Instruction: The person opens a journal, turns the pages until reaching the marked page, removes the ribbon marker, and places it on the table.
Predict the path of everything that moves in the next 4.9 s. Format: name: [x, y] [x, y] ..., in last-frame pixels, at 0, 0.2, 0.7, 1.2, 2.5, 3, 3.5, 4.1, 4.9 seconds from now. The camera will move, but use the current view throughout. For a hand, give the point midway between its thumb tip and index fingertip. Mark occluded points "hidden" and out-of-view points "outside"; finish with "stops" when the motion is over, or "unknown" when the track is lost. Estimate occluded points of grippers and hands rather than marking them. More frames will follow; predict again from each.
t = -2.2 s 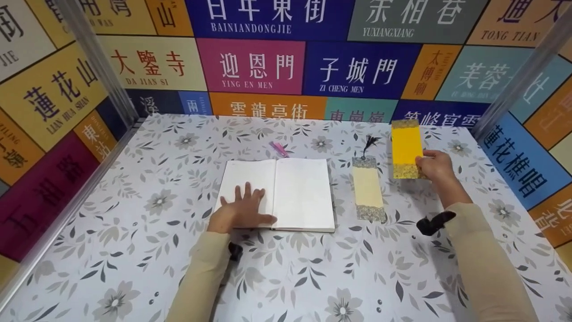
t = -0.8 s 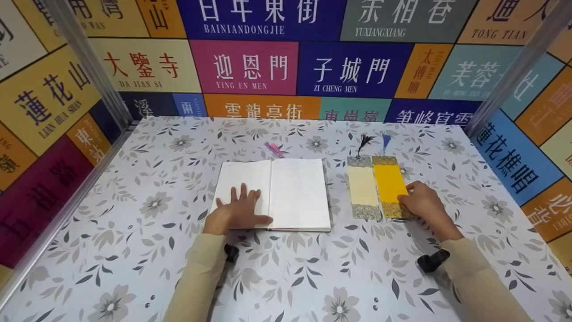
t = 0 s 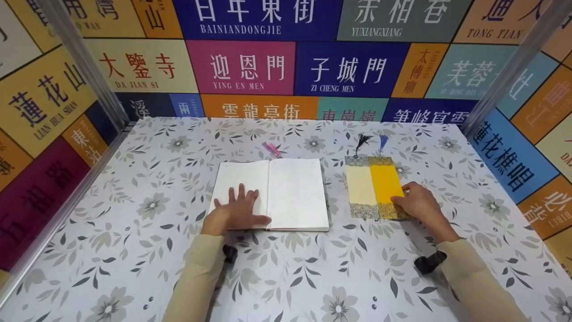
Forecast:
right hand: [403, 190] [403, 191] [397, 181] [360, 174] [301, 213] [302, 213] [308, 207] [328, 172] [322, 177]

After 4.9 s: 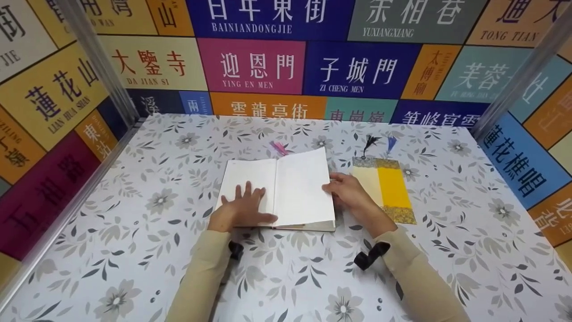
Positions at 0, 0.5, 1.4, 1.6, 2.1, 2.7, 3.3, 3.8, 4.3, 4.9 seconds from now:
yellow bookmark with purple tassel: hidden [290, 187] [290, 187] [290, 187] [290, 187] [290, 192] [290, 193] [293, 192] [297, 188] [344, 152]
right hand: [329, 177] [313, 160] [278, 203] [278, 207] [279, 209] [295, 185] [301, 190] [305, 194] [310, 187] [359, 152]

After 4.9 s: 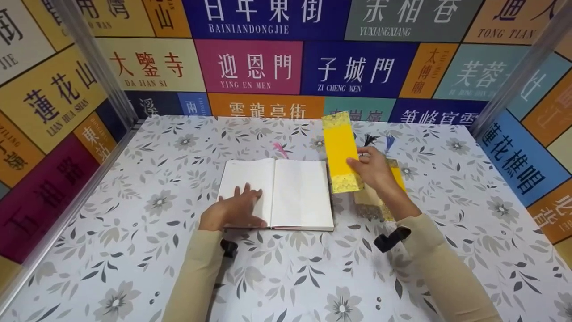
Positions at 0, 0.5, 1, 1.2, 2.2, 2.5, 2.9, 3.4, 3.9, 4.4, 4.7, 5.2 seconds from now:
yellow bookmark with purple tassel: [341, 152] [422, 144] [423, 158] [423, 164] [418, 182] [418, 186] [416, 188] stops
right hand: [357, 151] [437, 141] unknown

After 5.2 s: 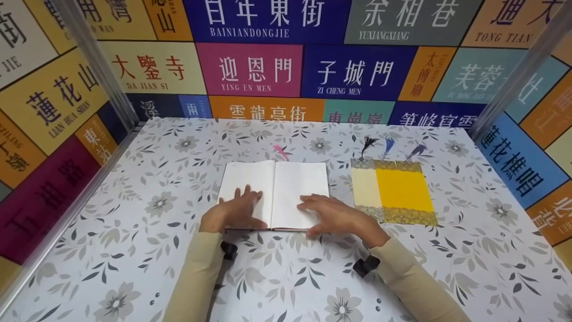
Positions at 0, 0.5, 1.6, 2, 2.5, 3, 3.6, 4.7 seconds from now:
right hand: [308, 217] [311, 216] [336, 173] [332, 179] [323, 171] [309, 158] [281, 193] [278, 207]

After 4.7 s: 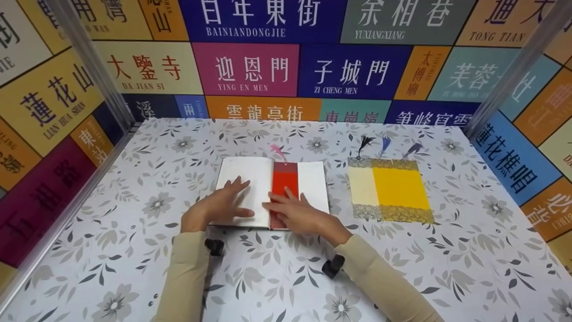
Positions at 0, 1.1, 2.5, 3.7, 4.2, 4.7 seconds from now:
red bookmark with pink tassel: [284, 193] [285, 195] [294, 201] [383, 147] [454, 154] [449, 166]
left hand: [258, 193] [264, 203] stops
right hand: [276, 207] [297, 185] [307, 201] [397, 144] [469, 152] unknown

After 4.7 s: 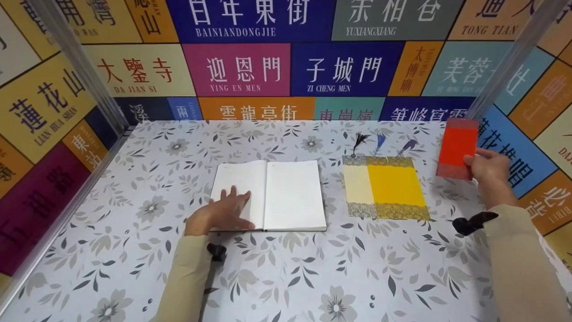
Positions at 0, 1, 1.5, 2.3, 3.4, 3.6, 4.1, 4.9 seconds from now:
red bookmark with pink tassel: [444, 162] [436, 186] [436, 188] hidden [433, 189] stops

